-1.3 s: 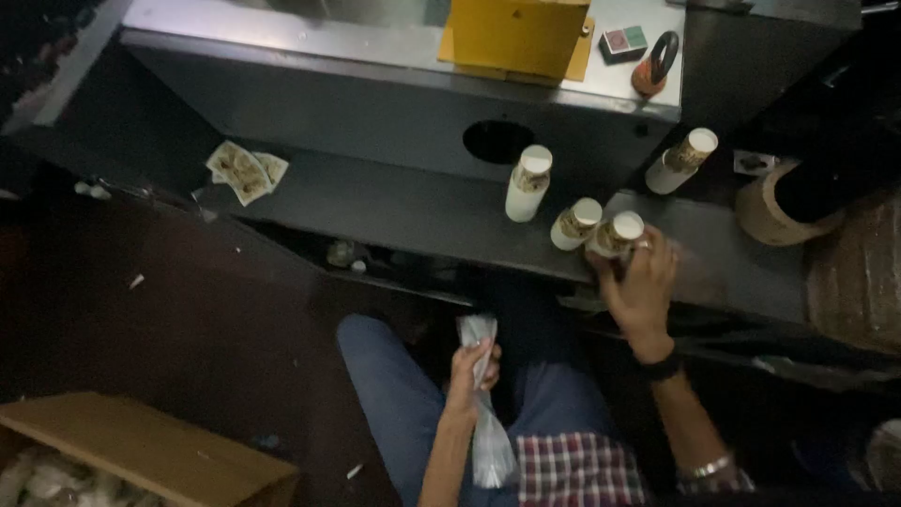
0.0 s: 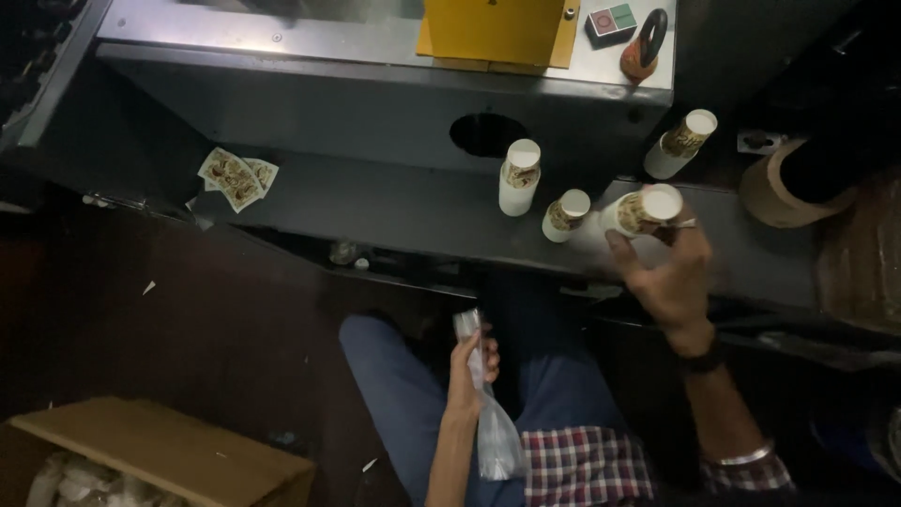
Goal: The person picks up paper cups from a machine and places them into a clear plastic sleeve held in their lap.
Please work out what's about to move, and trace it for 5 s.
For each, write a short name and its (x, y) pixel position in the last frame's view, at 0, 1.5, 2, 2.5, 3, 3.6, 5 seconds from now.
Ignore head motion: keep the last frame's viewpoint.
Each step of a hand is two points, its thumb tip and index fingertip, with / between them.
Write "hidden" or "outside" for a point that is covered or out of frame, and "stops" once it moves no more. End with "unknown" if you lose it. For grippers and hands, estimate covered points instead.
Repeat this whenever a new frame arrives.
bundle of clear plastic sleeves: (487, 399) (443, 390) (454, 391) (494, 416) (501, 251) (484, 339) hidden
stack of printed paper cups: (641, 213) (564, 195) (564, 195) (564, 195) (564, 195) (493, 407) hidden
short stack of printed paper cups: (565, 215) (565, 215) (565, 215) (565, 215) (565, 215) (474, 436) hidden
single clear plastic sleeve: hidden (514, 410) (466, 423) (517, 449) (561, 289) (489, 408) hidden
left hand: (476, 330)/(489, 326) (463, 380)/(478, 375) (462, 385)/(472, 389) (512, 425)/(512, 432) (550, 244)/(558, 237) (507, 347)/(509, 346) (389, 385)/(408, 370)
right hand: (609, 236)/(644, 192) (535, 336)/(518, 339) (518, 348)/(512, 372) (512, 435)/(520, 447) (586, 198)/(580, 187) (523, 381)/(510, 402) (527, 336)/(501, 336)

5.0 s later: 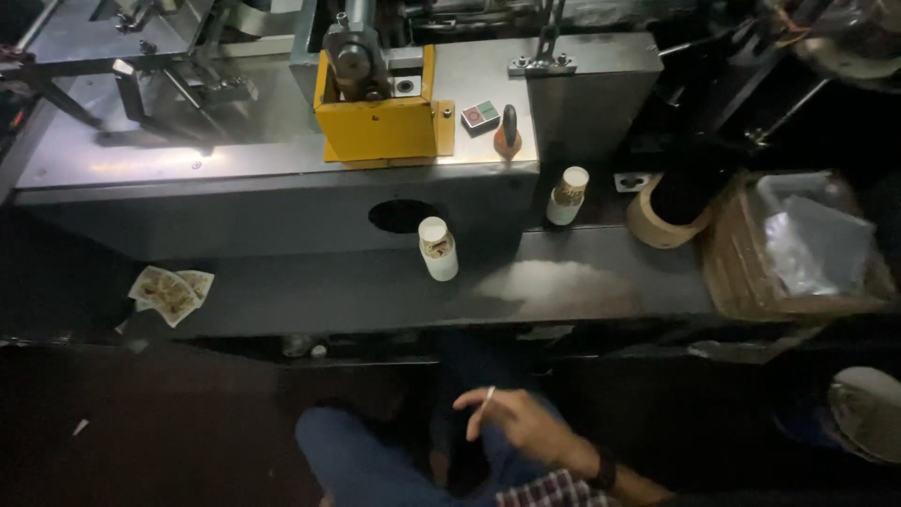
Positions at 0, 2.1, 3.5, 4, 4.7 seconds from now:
bundle of clear plastic sleeves: hidden (431, 450) (458, 478) stops
left hand: (369, 479)/(388, 458) (399, 396)/(406, 391) (437, 411)/(438, 393) (437, 409)/(446, 402) (438, 410)/(440, 396)

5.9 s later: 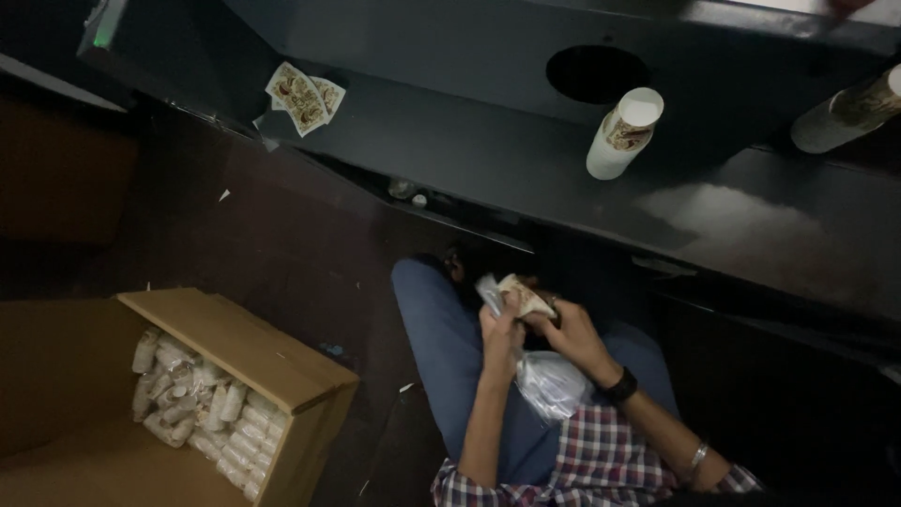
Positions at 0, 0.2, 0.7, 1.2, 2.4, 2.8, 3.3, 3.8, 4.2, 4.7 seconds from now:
bundle of clear plastic sleeves: (535, 363) (532, 363) (528, 382) (526, 381) (536, 375) (521, 382) (528, 385) (534, 385) (534, 385) (531, 374)
crumpled stack of paper cups: (525, 299) (525, 292) (558, 300) (553, 302) (540, 314) (526, 308) (533, 312) (527, 318) (514, 329) (531, 332)
left hand: (519, 292)/(524, 301) (502, 292)/(502, 290) (535, 305)/(545, 306) (532, 304)/(541, 306) (512, 293)/(537, 305) (502, 293)/(527, 308) (509, 299)/(530, 313) (504, 300)/(526, 317) (499, 304)/(516, 314) (509, 304)/(521, 321)
right hand: (535, 315)/(533, 305) (536, 307)/(540, 279) (546, 309)/(559, 267) (541, 308)/(552, 280) (543, 309)/(528, 288) (533, 324)/(518, 293) (537, 305)/(519, 302) (526, 315)/(516, 300) (526, 327)/(502, 307) (533, 343)/(524, 332)

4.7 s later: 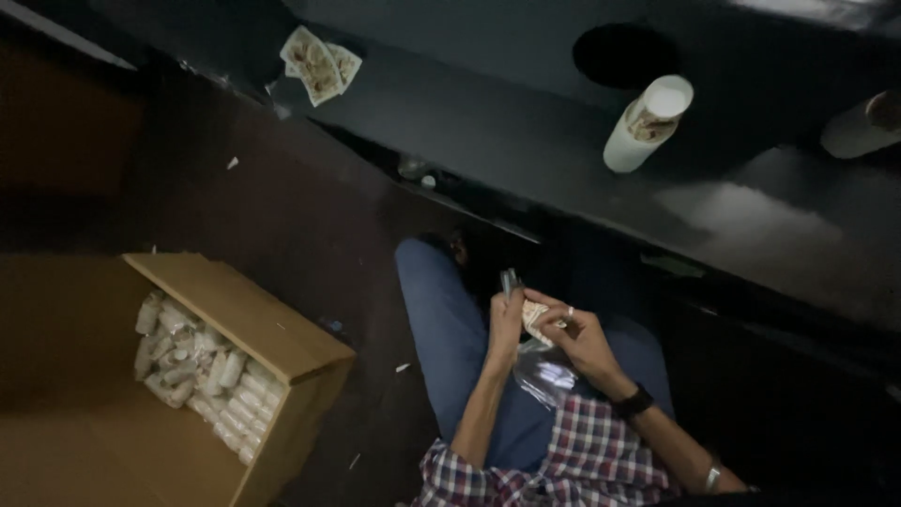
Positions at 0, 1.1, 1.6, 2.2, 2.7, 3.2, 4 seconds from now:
bundle of clear plastic sleeves: (535, 362) (537, 367) (544, 373) (557, 379) (542, 369) (549, 367) (581, 340)
crumpled stack of paper cups: (539, 320) (535, 321) (538, 308) (569, 300) (578, 282) (633, 285) outside
left hand: (518, 290)/(528, 308) (521, 291)/(532, 301) (516, 290)/(535, 295) (540, 290)/(567, 295) (549, 283)/(569, 303) (564, 291)/(563, 296) (603, 305)/(609, 290)
right hand: (541, 331)/(532, 319) (538, 329)/(527, 295) (540, 323)/(533, 289) (577, 286)/(563, 285) (567, 287)/(561, 277) (660, 278)/(639, 257) (807, 434)/(805, 422)

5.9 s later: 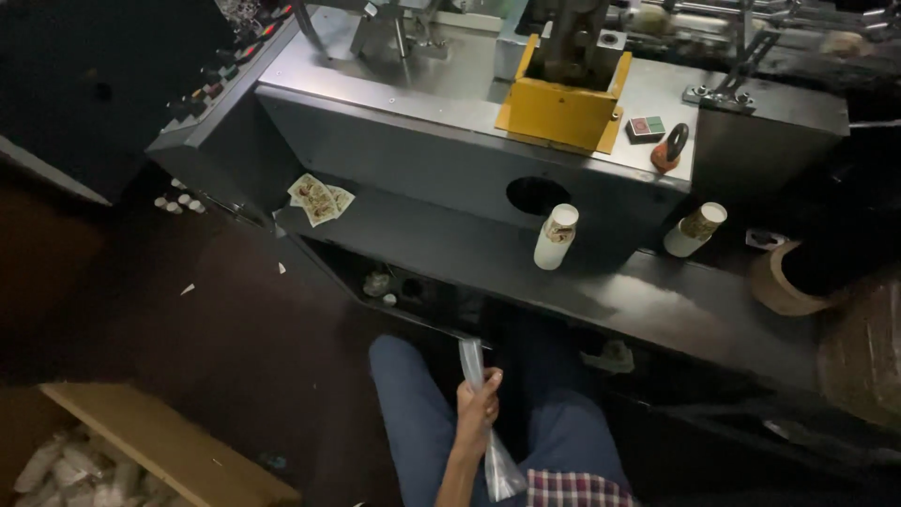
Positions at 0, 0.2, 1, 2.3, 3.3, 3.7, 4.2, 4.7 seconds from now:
bundle of clear plastic sleeves: (487, 422) (486, 423) (499, 450) (516, 462) (534, 459) (532, 441) (515, 431) (530, 476)
tall stack of printed paper cups: hidden hidden (547, 392) (616, 264) stops
small stack of printed paper cups: hidden hidden (595, 378) (547, 417) (752, 230) stops
single clear plastic sleeve: hidden hidden hidden hidden (564, 431) (584, 416) (525, 449) (486, 478)
left hand: (498, 374)/(499, 376) (497, 372)/(499, 373) (503, 390)/(525, 391) (520, 412)/(547, 410) (555, 435)/(555, 433) (556, 458)/(531, 423) (539, 415)/(540, 415) (544, 457)/(539, 459)

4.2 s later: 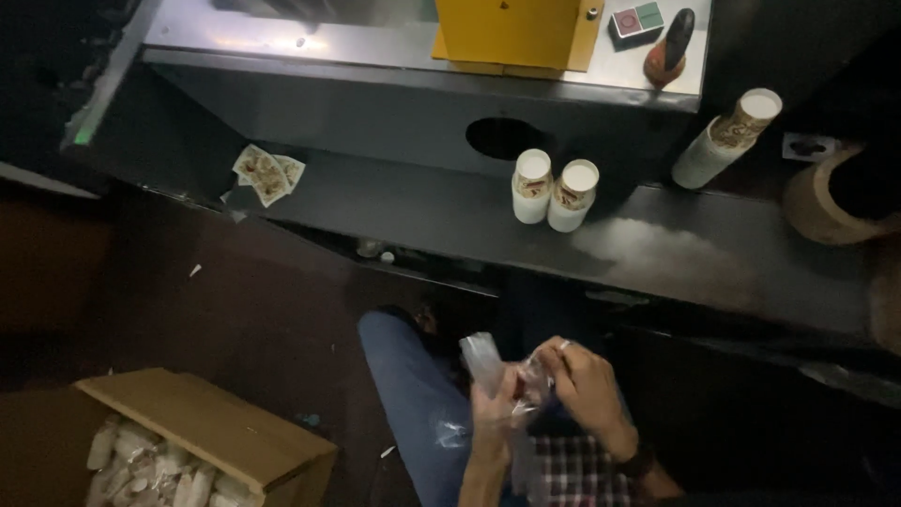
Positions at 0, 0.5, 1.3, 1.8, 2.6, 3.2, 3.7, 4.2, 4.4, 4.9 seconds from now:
bundle of clear plastic sleeves: (493, 387) (521, 421) (511, 376) (464, 433) outside (483, 371) (498, 338) (498, 371) (502, 379) (501, 392)
tall stack of printed paper cups: (573, 194) (573, 194) (553, 306) (474, 503) outside hidden hidden hidden hidden hidden
single clear plastic sleeve: (507, 401) (478, 429) (477, 454) (476, 474) outside hidden hidden hidden hidden hidden
short stack of printed paper cups: hidden hidden hidden hidden hidden hidden outside outside (826, 79) (738, 100)
left hand: (515, 368)/(519, 365) (532, 401)/(529, 403) (519, 335)/(525, 337) (484, 448)/(489, 434) outside (476, 349)/(489, 343) (510, 332)/(526, 330) (504, 341)/(523, 340) (503, 345)/(521, 342) (503, 348)/(520, 348)
right hand: (549, 351)/(541, 353) (538, 427)/(541, 433) (561, 257)/(556, 242) unknown

